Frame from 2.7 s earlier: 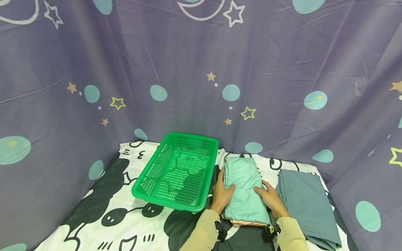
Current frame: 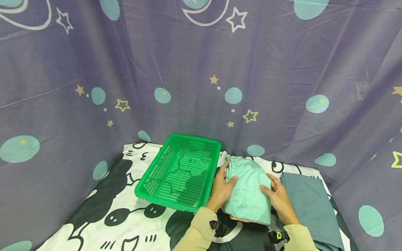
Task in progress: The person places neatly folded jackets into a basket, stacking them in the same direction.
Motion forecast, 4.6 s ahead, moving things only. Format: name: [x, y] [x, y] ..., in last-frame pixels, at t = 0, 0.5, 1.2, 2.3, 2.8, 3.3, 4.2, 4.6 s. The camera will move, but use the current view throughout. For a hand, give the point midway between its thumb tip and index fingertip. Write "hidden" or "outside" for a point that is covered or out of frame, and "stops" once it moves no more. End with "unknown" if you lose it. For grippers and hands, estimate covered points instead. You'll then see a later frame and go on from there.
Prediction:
folded mint-green and peach clothes stack: [247, 189] [247, 186] [246, 180] [237, 169] [227, 164] [216, 162] [202, 163] [197, 164]
left hand: [227, 168] [227, 164] [225, 157] [217, 145] [207, 140] [197, 138] [184, 140] [180, 142]
right hand: [259, 178] [258, 173] [258, 167] [251, 157] [241, 152] [231, 151] [217, 153] [211, 154]

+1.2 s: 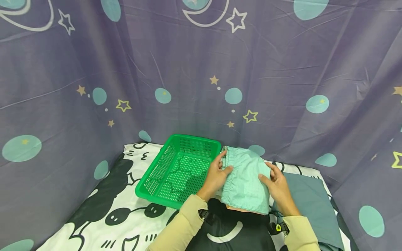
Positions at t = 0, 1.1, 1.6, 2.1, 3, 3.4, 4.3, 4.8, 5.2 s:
folded mint-green and peach clothes stack: [246, 180] [236, 169] [227, 164] [215, 162] [202, 163] [197, 164] [192, 166] stops
left hand: [225, 157] [217, 145] [207, 140] [197, 138] [185, 140] [181, 142] [177, 143] stops
right hand: [257, 167] [251, 157] [241, 152] [231, 151] [217, 153] [211, 154] [205, 156] stops

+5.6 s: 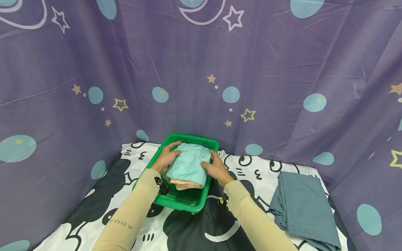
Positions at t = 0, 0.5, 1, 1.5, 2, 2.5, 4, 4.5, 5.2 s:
folded mint-green and peach clothes stack: [188, 166] [188, 167] [186, 170] [186, 173] [186, 175] stops
left hand: [176, 146] [179, 152] [179, 157] [178, 161] [177, 165] [179, 170] unknown
right hand: [201, 155] [200, 156] [196, 161] [196, 164] [189, 172] [187, 180] [193, 180] [192, 173] [223, 174]

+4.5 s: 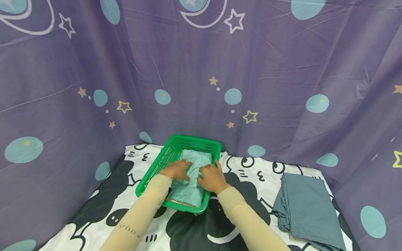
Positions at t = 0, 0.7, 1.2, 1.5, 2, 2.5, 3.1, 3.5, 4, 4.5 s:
left hand: [187, 172] [203, 165] [223, 173] [237, 181] [257, 191] [271, 205] [274, 207] [279, 206] [281, 202] [280, 199]
right hand: [194, 174] [225, 175] [260, 182] [279, 187] [298, 195] [318, 206] [327, 211] [325, 210] [325, 207] [323, 207]

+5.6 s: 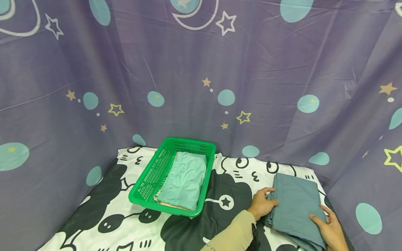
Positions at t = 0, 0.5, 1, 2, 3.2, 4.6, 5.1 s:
folded blue-gray jacket: [296, 209] [295, 210] [293, 206] [288, 200] [276, 194] [260, 188] [253, 187]
left hand: [273, 196] [272, 197] [270, 193] [264, 186] [253, 181] [237, 174] [232, 172]
right hand: [311, 207] [309, 205] [308, 203] [302, 197] [291, 192] [274, 183] [269, 183]

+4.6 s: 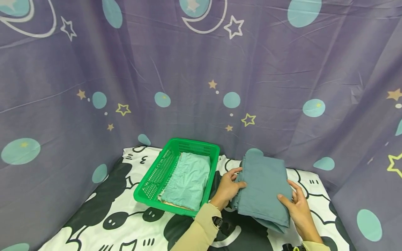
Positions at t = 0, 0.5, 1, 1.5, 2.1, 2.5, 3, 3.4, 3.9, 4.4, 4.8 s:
folded blue-gray jacket: [264, 190] [257, 189] [250, 187] [243, 186] [232, 184] [224, 183] [216, 180] [211, 176] [203, 174] [196, 174] [193, 174]
left hand: [241, 176] [236, 174] [228, 173] [221, 170] [210, 170] [203, 168] [196, 164] [191, 162] [183, 160] [177, 159] [174, 159]
right hand: [278, 186] [273, 185] [266, 185] [259, 183] [250, 183] [242, 180] [234, 178] [228, 175] [219, 173] [212, 171] [208, 170]

